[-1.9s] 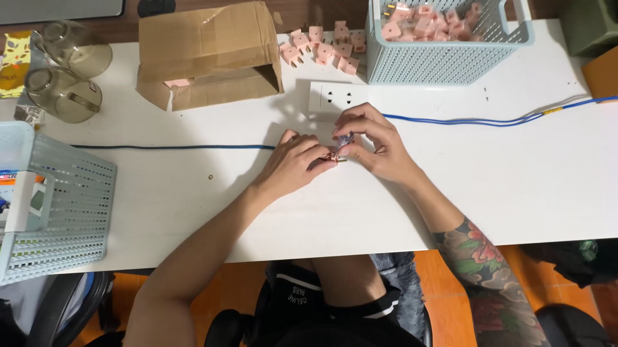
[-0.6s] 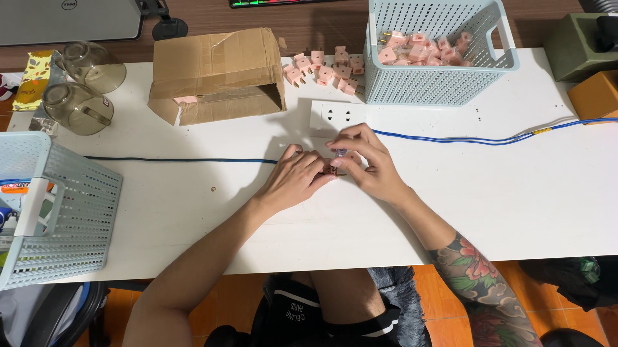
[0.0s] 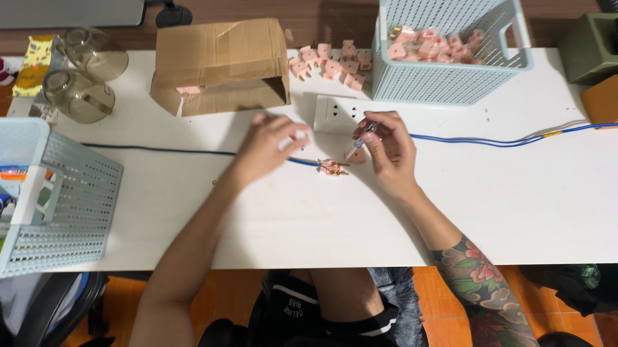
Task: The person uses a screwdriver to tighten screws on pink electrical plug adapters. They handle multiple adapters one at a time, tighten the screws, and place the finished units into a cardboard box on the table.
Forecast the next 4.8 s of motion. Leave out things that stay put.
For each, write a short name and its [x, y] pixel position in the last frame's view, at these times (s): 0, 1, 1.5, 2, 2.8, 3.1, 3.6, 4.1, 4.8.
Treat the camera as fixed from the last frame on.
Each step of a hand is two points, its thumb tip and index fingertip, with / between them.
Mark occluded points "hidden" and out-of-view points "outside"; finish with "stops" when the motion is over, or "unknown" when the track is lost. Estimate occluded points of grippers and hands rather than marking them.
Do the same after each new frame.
clear-handled screwdriver: [361, 141] [352, 140] [349, 143] [345, 147] stops
left hand: [306, 144]/[309, 130] [326, 177]/[329, 168] [329, 175]/[331, 174] stops
right hand: [366, 133]/[368, 114] [349, 139]/[355, 115] [347, 143]/[349, 124] [344, 149]/[345, 130] [343, 146]/[343, 129] [341, 147]/[339, 128] stops

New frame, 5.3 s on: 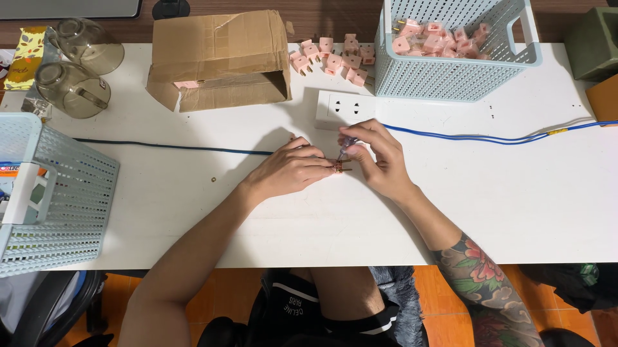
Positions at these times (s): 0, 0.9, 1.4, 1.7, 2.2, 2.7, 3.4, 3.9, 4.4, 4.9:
right hand: [347, 147]/[341, 128] [347, 148]/[341, 127] [346, 143]/[342, 120] [344, 148]/[343, 127] [343, 152]/[340, 135] [345, 153]/[336, 141] [347, 154]/[336, 144] [340, 159]/[336, 144] [346, 153]/[335, 142] [350, 150]/[337, 139]

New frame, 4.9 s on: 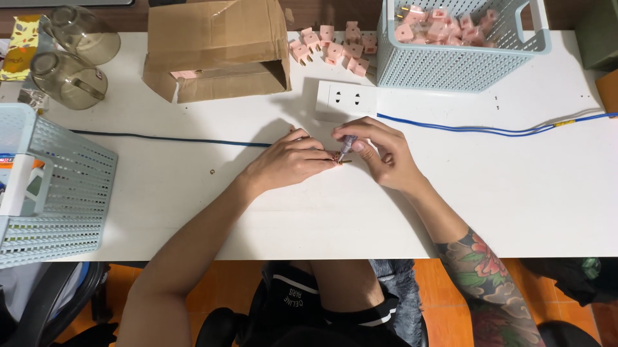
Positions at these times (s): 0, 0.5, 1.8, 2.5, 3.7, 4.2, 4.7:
clear-handled screwdriver: [346, 147] [346, 145] [358, 155] [363, 147] stops
left hand: [329, 165]/[334, 166] [329, 166]/[333, 166] [330, 166]/[330, 157] [329, 167]/[332, 150] [324, 156]/[328, 150] [299, 134]/[302, 137] [287, 137]/[290, 129]
right hand: [351, 143]/[337, 132] [346, 146]/[337, 130] [339, 163]/[343, 158] [345, 151]/[349, 148] [343, 165]/[346, 151] stops

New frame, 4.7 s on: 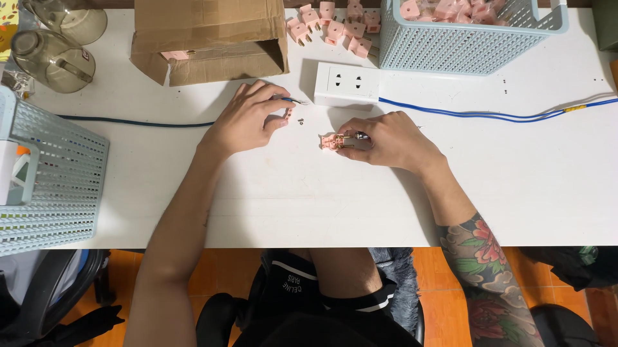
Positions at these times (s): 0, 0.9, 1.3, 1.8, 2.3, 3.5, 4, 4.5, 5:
clear-handled screwdriver: [363, 136] [370, 100] [382, 90] [362, 112] [355, 116] [343, 125] [381, 123] [376, 126] [356, 147]
pink plug cover: hidden [359, 130] [359, 130] [359, 130] [359, 130] [359, 130] [359, 130] [352, 126] [329, 140]
left hand: [286, 122]/[288, 114] [339, 148]/[337, 138] [337, 150]/[337, 133] [336, 151]/[333, 137] [337, 151]/[331, 137] [335, 152]/[330, 137] [334, 154]/[333, 134] [319, 155]/[319, 139] [318, 159]/[316, 136]
right hand: [344, 154]/[346, 137] [362, 109]/[359, 75] [374, 98]/[373, 74] [367, 110]/[356, 84] [361, 114]/[348, 93] [342, 123]/[335, 106] [354, 126]/[353, 110] [350, 137]/[351, 120] [330, 151]/[329, 136]

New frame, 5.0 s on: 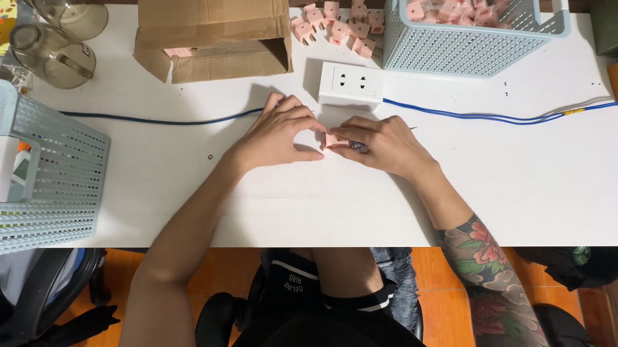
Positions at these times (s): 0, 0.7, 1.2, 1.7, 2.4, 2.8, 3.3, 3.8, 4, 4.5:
clear-handled screwdriver: [360, 147] [362, 142] [364, 138] [359, 141] [358, 139] [361, 134] stops
pink plug body with brass prongs: [333, 143] [335, 145] [335, 144] [335, 144] [336, 141] [337, 138] [337, 134] [337, 132] stops
pink plug cover: [334, 139] [334, 142] [334, 142] [334, 142] [336, 140] [336, 136] [336, 133] [336, 130] stops
left hand: [322, 159]/[320, 135] [299, 123]/[293, 118] [309, 124]/[295, 122] [311, 126]/[298, 124] [335, 144]/[329, 139] [335, 146]/[330, 139] [330, 137]/[327, 135] [329, 135]/[326, 134] [327, 134]/[325, 132] [325, 128]/[329, 125]
right hand: [335, 150]/[334, 135] [337, 155]/[340, 128] [343, 152]/[342, 127] [344, 154]/[343, 133] [337, 154]/[340, 135] [339, 150]/[343, 130] [338, 145]/[344, 127] [336, 144]/[342, 125] [337, 144]/[342, 124] [335, 138]/[340, 119]

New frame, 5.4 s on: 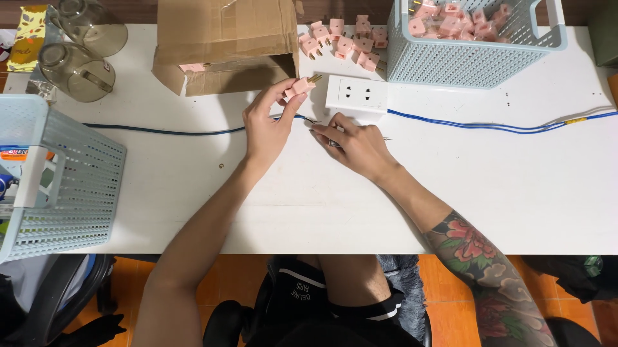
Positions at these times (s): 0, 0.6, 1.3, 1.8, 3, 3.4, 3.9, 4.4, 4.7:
clear-handled screwdriver: [336, 143] [330, 133] [353, 124] [353, 125] [355, 126] stops
pink plug body with brass prongs: [301, 88] [306, 89] [330, 111] stops
pink plug cover: [299, 86] [305, 88] [329, 110] stops
left hand: [302, 96]/[294, 81] [307, 100]/[302, 84] [339, 126]/[335, 109] [340, 128]/[336, 111] [338, 128]/[333, 111] [336, 128]/[332, 111] [335, 129]/[330, 112] [343, 125]/[340, 110] [338, 123]/[336, 109]
right hand: [319, 137]/[315, 130] [319, 135]/[319, 130] [341, 118]/[344, 117] [339, 121]/[345, 118] [338, 120]/[344, 118] [339, 122]/[347, 118] [337, 120]/[346, 117] [339, 121]/[346, 117] [344, 119]/[347, 115]

